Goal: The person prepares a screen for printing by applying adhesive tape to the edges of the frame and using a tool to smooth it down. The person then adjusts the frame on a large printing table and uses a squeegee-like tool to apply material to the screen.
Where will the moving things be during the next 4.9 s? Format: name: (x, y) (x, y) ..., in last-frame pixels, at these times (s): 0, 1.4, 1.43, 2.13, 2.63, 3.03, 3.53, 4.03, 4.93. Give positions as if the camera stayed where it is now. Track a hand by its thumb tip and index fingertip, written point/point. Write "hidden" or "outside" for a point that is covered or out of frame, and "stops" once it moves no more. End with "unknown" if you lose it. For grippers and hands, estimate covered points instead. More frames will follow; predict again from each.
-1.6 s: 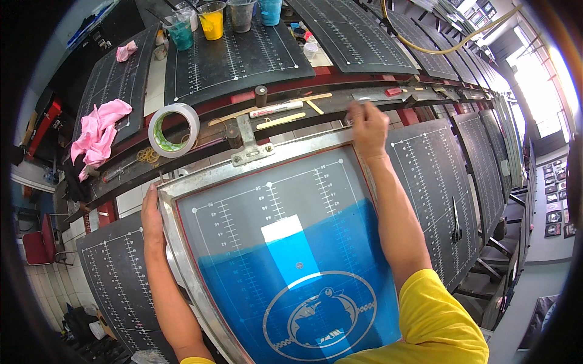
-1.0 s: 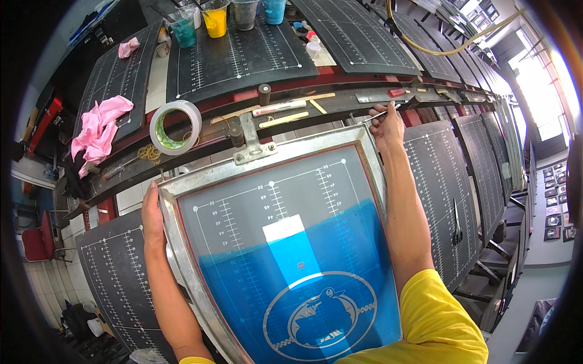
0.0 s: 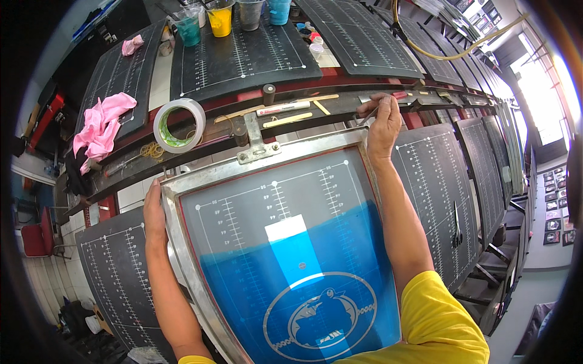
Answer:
silver wrench: (373, 113) (384, 118) (385, 119) (388, 113) (388, 113) (387, 112) (398, 106) (199, 147) (175, 173)
left hand: (154, 182)/(167, 177) (152, 182)/(166, 180) (152, 182)/(167, 180) (151, 180)/(167, 178) (152, 181)/(170, 177) (156, 177)/(170, 173) (162, 175)/(170, 172) stops
right hand: (385, 98)/(369, 99) (405, 109)/(394, 105) (405, 110)/(394, 106) (405, 103)/(393, 97) (407, 99)/(394, 109) (405, 98)/(392, 112) (430, 93)/(413, 94) (218, 129)/(209, 132) (183, 159)/(182, 160)

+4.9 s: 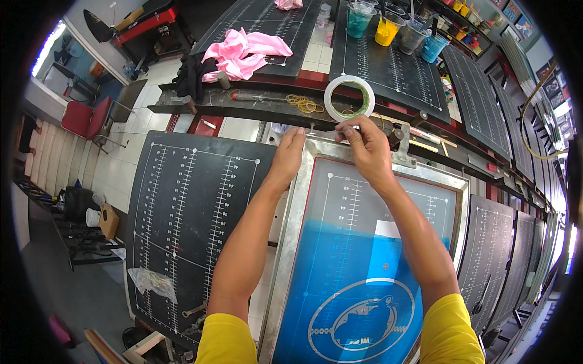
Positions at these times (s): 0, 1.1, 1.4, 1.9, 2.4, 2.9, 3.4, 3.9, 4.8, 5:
aluminium printing screen with blue mesh: (375, 275) (373, 274) (369, 270) (372, 281) (367, 304) stops
silver wrench: (332, 135) (346, 122) (469, 259) (466, 318) (459, 326) stops
left hand: (301, 130)/(308, 131) (299, 132)/(305, 133) (294, 128)/(297, 123) (275, 252)/(272, 230) (249, 342)/(250, 341) (250, 338)/(253, 334) (253, 334)/(254, 323) stops
right hand: (346, 128)/(342, 129) (363, 92)/(353, 122) (468, 257)/(455, 263) (447, 328)/(452, 325) (423, 346)/(422, 339) (423, 341)/(420, 335) stops

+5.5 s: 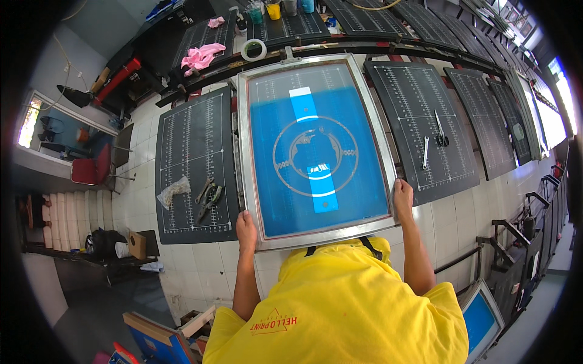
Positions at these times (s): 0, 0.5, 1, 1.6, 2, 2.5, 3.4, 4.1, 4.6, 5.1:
right hand: (398, 179)/(396, 182) (400, 183)/(399, 183) (400, 181)/(398, 183) (400, 180)/(397, 184) (397, 178)/(394, 183) (398, 186)/(397, 190) (399, 182)/(399, 196) (399, 183)/(399, 196) (398, 182)/(398, 195) (393, 167)/(392, 177)

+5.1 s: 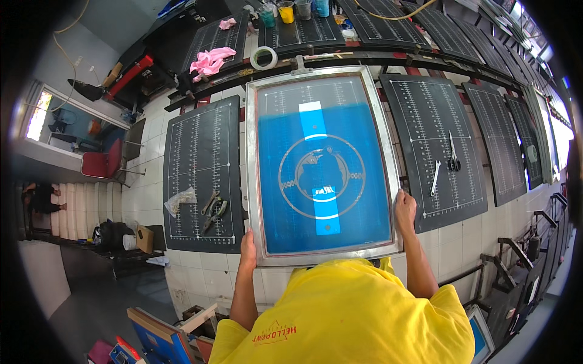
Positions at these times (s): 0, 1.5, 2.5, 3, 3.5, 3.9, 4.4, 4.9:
silver wrench: (435, 177) (445, 174) (442, 178) (441, 179) (415, 199) stops
left hand: (248, 229)/(257, 230) (250, 228)/(250, 225) (247, 194)/(249, 195) (245, 193)/(249, 193) (250, 219)/(255, 222) (248, 219)/(252, 221) (249, 219)/(255, 222) (250, 220)/(250, 219)
right hand: (402, 190)/(400, 199) (443, 179)/(445, 181) (445, 183)/(446, 183) (443, 184)/(444, 184) (417, 206)/(417, 204) stops

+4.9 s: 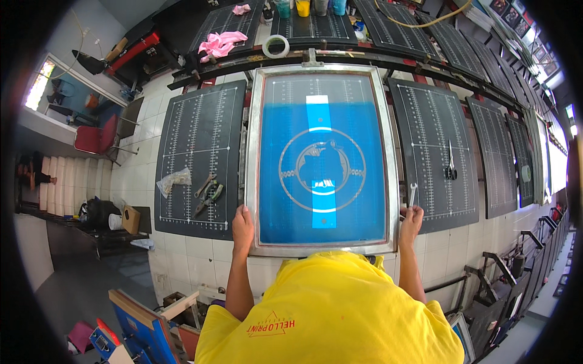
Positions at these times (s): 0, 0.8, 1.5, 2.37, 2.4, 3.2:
aluminium printing screen with blue mesh: (322, 157) (322, 151) (322, 144) (322, 139) stops
silver wrench: (411, 201) (371, 116) (273, 65) (268, 69) (267, 69) (272, 60)
left hand: (244, 207)/(244, 206) (258, 96)/(252, 92) (255, 71)/(259, 74) stops
right hand: (411, 209)/(412, 207) (376, 123)/(376, 120) (288, 62)/(283, 62) (277, 69)/(277, 69) (277, 69)/(276, 69) (280, 61)/(281, 61)

